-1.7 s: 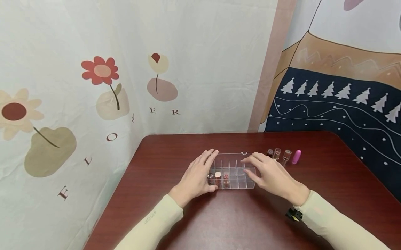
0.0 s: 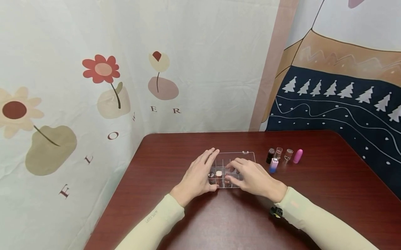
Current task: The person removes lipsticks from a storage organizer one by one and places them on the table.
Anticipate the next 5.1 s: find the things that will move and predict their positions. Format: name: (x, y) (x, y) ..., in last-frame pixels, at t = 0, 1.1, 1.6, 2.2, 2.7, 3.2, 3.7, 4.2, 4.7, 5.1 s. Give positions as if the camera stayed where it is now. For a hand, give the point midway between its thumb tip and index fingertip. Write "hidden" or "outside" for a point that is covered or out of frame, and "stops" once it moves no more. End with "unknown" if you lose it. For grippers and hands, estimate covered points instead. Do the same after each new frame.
clear pink lipstick: (227, 177) (227, 177) (227, 177) (227, 176) (228, 176) (229, 175) (231, 173) (234, 173) (239, 171) (243, 170)
right hand: (222, 175) (221, 175) (221, 175) (222, 174) (222, 173) (223, 171) (226, 169) (230, 168) (234, 167) (239, 165)

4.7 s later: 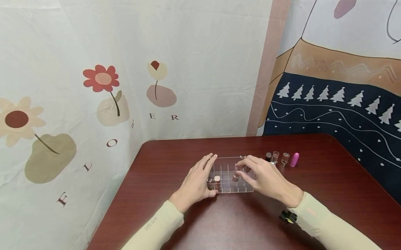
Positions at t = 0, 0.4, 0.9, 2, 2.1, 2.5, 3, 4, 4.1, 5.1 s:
clear pink lipstick: (236, 176) (240, 174) (246, 170) (257, 165) (258, 164) (264, 162) (271, 159) (279, 157) (280, 158) (282, 163)
right hand: (232, 171) (237, 170) (243, 166) (254, 161) (256, 161) (262, 159) (270, 155) (279, 152) (280, 152) (280, 157)

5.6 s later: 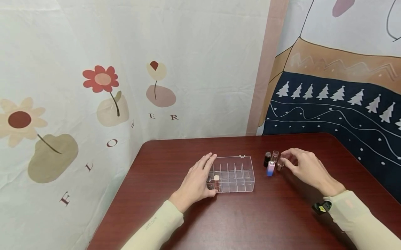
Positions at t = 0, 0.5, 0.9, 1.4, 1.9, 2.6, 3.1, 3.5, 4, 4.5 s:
right hand: (277, 159) (275, 161) (273, 162) (273, 162) (275, 161) (270, 158) (255, 162) (242, 168) (228, 173) (216, 178)

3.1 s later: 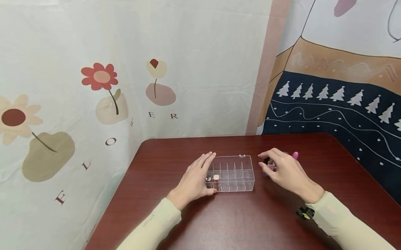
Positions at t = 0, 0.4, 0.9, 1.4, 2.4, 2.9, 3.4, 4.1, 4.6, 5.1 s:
reddish-brown lipstick with rose-gold top: (216, 181) (216, 181) (216, 181) (216, 181) (216, 181) (217, 182) (217, 181) (220, 180) (223, 177) (231, 174)
right hand: (255, 162) (242, 167) (228, 172) (216, 177) (210, 180) (209, 180) (211, 179) (215, 175) (218, 173) (228, 169)

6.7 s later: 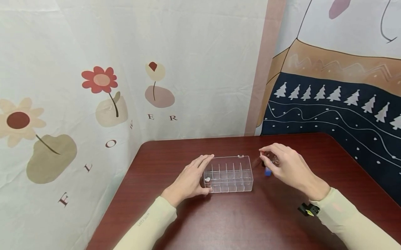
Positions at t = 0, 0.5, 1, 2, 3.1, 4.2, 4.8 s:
reddish-brown lipstick with rose-gold top: (259, 160) (267, 155) (277, 153) (289, 154) (287, 163) (286, 165) (285, 166)
right hand: (257, 156) (267, 150) (276, 148) (290, 148) (285, 158) (283, 161) (282, 162)

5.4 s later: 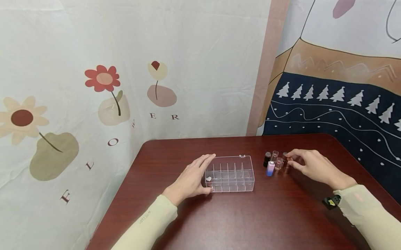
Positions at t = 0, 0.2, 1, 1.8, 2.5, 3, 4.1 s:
right hand: (282, 161) (282, 161) (276, 155) (250, 161) (219, 172) (206, 182) (204, 183)

